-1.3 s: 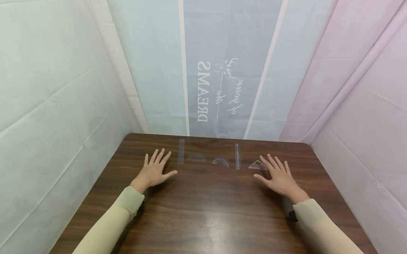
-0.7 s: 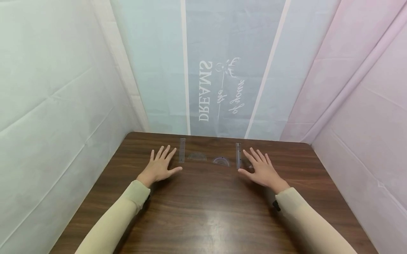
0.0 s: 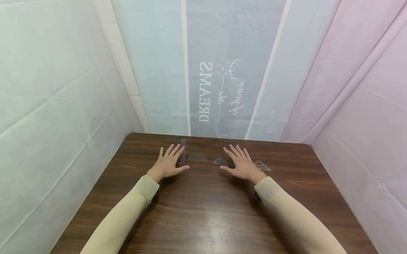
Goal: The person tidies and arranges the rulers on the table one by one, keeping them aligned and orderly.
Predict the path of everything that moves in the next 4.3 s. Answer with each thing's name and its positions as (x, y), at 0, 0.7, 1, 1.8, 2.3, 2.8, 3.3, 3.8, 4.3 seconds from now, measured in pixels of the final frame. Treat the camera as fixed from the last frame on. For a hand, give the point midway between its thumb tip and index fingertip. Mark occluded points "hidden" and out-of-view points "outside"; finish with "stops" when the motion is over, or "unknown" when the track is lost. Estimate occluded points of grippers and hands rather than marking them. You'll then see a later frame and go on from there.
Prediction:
right hand: (225, 158) (210, 158) (206, 157) (203, 159) stops

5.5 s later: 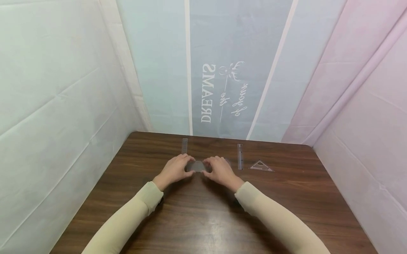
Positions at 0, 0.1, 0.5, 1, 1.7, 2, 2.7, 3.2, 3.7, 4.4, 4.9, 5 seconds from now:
clear gray protractor: (198, 167) (197, 168) (197, 173) (193, 180) (189, 188) (187, 191) (181, 193) stops
left hand: (197, 168) (196, 169) (195, 174) (191, 182) (187, 190) (184, 194) (178, 196) stops
right hand: (205, 169) (205, 170) (204, 176) (202, 183) (197, 191) (196, 195) (189, 198) stops

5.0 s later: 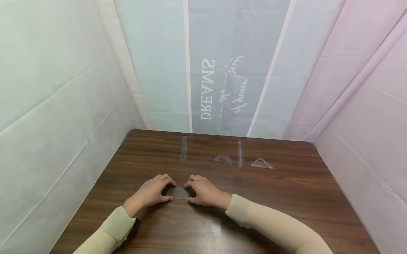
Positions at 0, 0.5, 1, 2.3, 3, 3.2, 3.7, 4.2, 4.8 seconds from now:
left hand: (175, 194) (175, 194) (178, 192) (206, 171) (215, 165) (218, 163) (224, 162) stops
right hand: (187, 197) (187, 197) (189, 194) (219, 173) (230, 164) stops

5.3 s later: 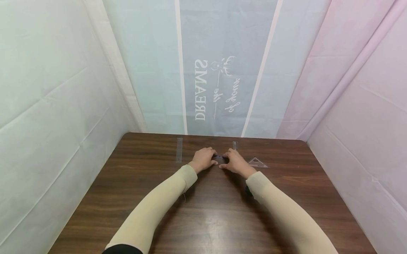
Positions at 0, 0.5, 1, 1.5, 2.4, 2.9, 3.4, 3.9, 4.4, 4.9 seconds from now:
purple-tinted protractor: (219, 160) (220, 160) (219, 159) (219, 161) (218, 167) (216, 169) (213, 173) (211, 177) (206, 183) (204, 189)
left hand: (220, 160) (220, 160) (220, 160) (219, 164) (220, 169) (217, 170) (214, 174) (210, 178) (206, 183) (203, 189)
right hand: (224, 163) (224, 163) (224, 163) (224, 164) (225, 170) (223, 173) (221, 176) (218, 180) (215, 186) (211, 192)

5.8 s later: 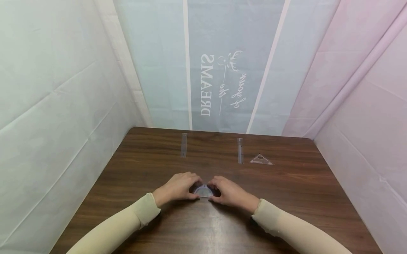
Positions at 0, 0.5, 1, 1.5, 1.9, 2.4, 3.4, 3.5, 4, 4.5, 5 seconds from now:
right hand: (211, 195) (210, 196) (210, 196) (210, 195) (210, 196) (210, 196) (209, 196) (209, 196) (207, 190) (201, 180) (196, 167)

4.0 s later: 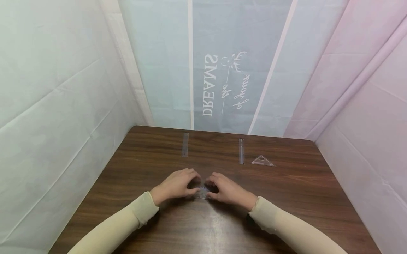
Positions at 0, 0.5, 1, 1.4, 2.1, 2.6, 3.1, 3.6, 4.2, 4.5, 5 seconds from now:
left hand: (202, 187) (195, 169) (189, 154) (186, 145) (186, 138) stops
right hand: (208, 191) (202, 180) (198, 168) (197, 161) (193, 152) (190, 152) stops

